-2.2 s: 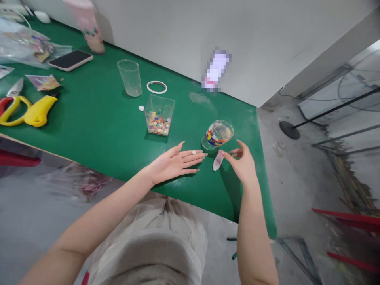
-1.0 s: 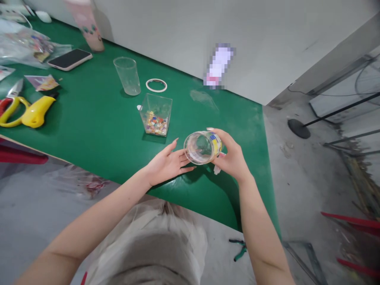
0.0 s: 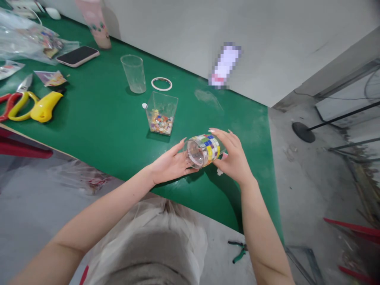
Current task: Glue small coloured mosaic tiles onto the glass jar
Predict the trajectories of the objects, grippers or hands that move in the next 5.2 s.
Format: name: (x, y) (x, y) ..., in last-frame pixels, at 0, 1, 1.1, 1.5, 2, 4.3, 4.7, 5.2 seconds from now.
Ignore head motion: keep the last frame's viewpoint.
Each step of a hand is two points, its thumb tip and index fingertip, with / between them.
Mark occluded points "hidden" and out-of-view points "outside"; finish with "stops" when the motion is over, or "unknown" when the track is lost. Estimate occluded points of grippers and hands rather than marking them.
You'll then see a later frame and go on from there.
glass jar with coloured mosaic tiles: (203, 150) (202, 150) (203, 150) (202, 150) (202, 149) (225, 136) stops
left hand: (185, 141)/(206, 151) (181, 137)/(204, 149) (181, 137)/(204, 149) (180, 137)/(201, 147) (179, 136)/(199, 147) (196, 153)/(188, 152) (208, 152)/(190, 155) (203, 151)/(190, 155)
right hand: (211, 154)/(210, 133) (211, 153)/(208, 132) (211, 153)/(208, 132) (211, 152)/(210, 131) (211, 152)/(211, 132) (213, 147)/(220, 135) (226, 157)/(240, 132) (221, 155)/(239, 150)

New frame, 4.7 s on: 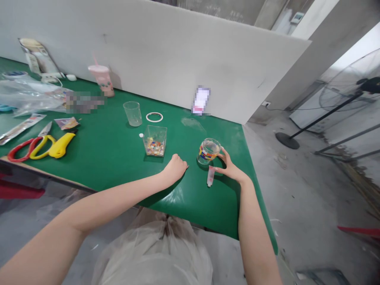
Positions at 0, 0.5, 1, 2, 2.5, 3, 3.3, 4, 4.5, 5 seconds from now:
small pink glue tube: (211, 176) (211, 176) (211, 176) (211, 176) (211, 176) (214, 172) (220, 174) (220, 176) (220, 176) (221, 172)
left hand: (196, 166)/(182, 170) (191, 165)/(181, 170) (182, 165)/(180, 175) (179, 161)/(178, 172) (184, 163)/(179, 176) (186, 167)/(178, 179) (182, 161)/(175, 172) (185, 165)/(179, 175) (188, 173)/(183, 181) (194, 161)/(187, 170)
right hand: (213, 169)/(221, 147) (208, 167)/(222, 162) (180, 173)/(177, 167) (172, 180)/(179, 165) (211, 174)/(216, 185) (211, 174)/(212, 182) (220, 174)/(217, 182) (219, 173)/(216, 178) (221, 168)/(218, 175) (220, 167)/(216, 174)

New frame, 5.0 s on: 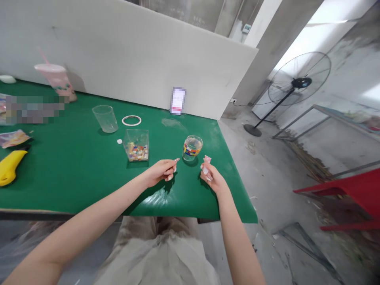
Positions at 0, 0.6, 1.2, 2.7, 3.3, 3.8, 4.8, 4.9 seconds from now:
small pink glue tube: (206, 165) (179, 147) (200, 143) (192, 145) (187, 147) (186, 147) (189, 149) (189, 148)
left hand: (181, 159)/(175, 170) (173, 148)/(168, 157) (177, 158)/(181, 169) (178, 159)/(178, 165) (180, 161)/(176, 168) (179, 163)/(177, 169) (175, 159)/(182, 162) (175, 159)/(182, 162)
right hand: (205, 161)/(202, 169) (177, 150)/(174, 159) (195, 144)/(193, 151) (186, 147)/(185, 155) (179, 150)/(180, 156) (178, 151)/(180, 158) (181, 151)/(184, 162) (181, 151)/(184, 162)

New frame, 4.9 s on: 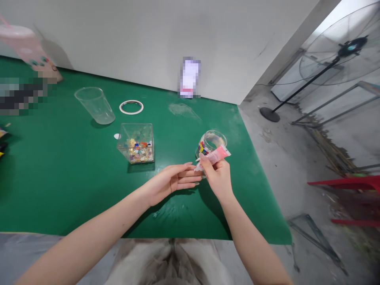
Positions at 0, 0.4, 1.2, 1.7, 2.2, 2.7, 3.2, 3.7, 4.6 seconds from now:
small pink glue tube: (213, 158) (213, 159) (214, 160) (214, 160) (213, 160) (214, 161) (212, 161) (211, 162) (208, 165)
left hand: (189, 165)/(199, 169) (189, 167)/(198, 169) (189, 167)/(198, 173) (189, 166)/(198, 174) (189, 165)/(199, 176) (189, 165)/(199, 176) (191, 175)/(200, 174) (194, 176)/(202, 175) (194, 177)/(200, 176)
right hand: (199, 155)/(201, 169) (199, 157)/(201, 170) (198, 158)/(199, 169) (198, 159)/(200, 170) (197, 160)/(199, 171) (197, 160)/(200, 171) (196, 160)/(198, 172) (196, 162)/(196, 172) (196, 163)/(193, 167)

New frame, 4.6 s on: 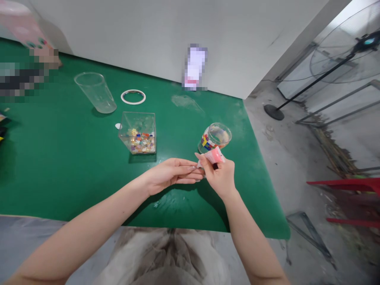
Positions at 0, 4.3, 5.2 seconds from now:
glass jar with coloured mosaic tiles: (214, 139) hidden (208, 147)
small pink glue tube: (211, 158) hidden (225, 155)
left hand: (197, 169)/(203, 168) (177, 150)/(186, 148) (177, 138)/(194, 142)

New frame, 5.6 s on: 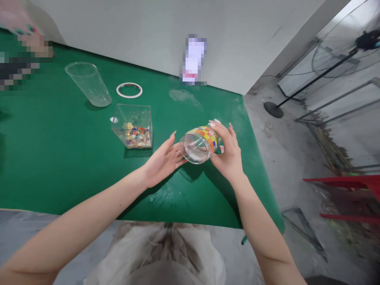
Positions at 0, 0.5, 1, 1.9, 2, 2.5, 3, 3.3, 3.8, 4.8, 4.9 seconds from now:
glass jar with coloured mosaic tiles: (200, 145) (200, 145) (201, 146) (200, 147) (199, 147) (199, 148) (203, 145) (204, 145) (203, 145) (218, 137) (218, 139)
left hand: (175, 135)/(197, 141) (174, 134)/(198, 141) (174, 133)/(200, 141) (171, 131)/(199, 143) (170, 131)/(199, 143) (167, 131)/(197, 142) (166, 130)/(197, 140) (167, 129)/(197, 141) (167, 128)/(199, 142) (175, 130)/(190, 134) (180, 136)/(191, 132)
right hand: (210, 146)/(209, 126) (210, 147)/(209, 128) (211, 147)/(209, 129) (211, 148)/(209, 130) (211, 148)/(208, 130) (211, 148)/(208, 131) (213, 146)/(214, 129) (213, 146)/(216, 129) (214, 147)/(215, 129) (214, 163)/(202, 136) (216, 166)/(199, 140)

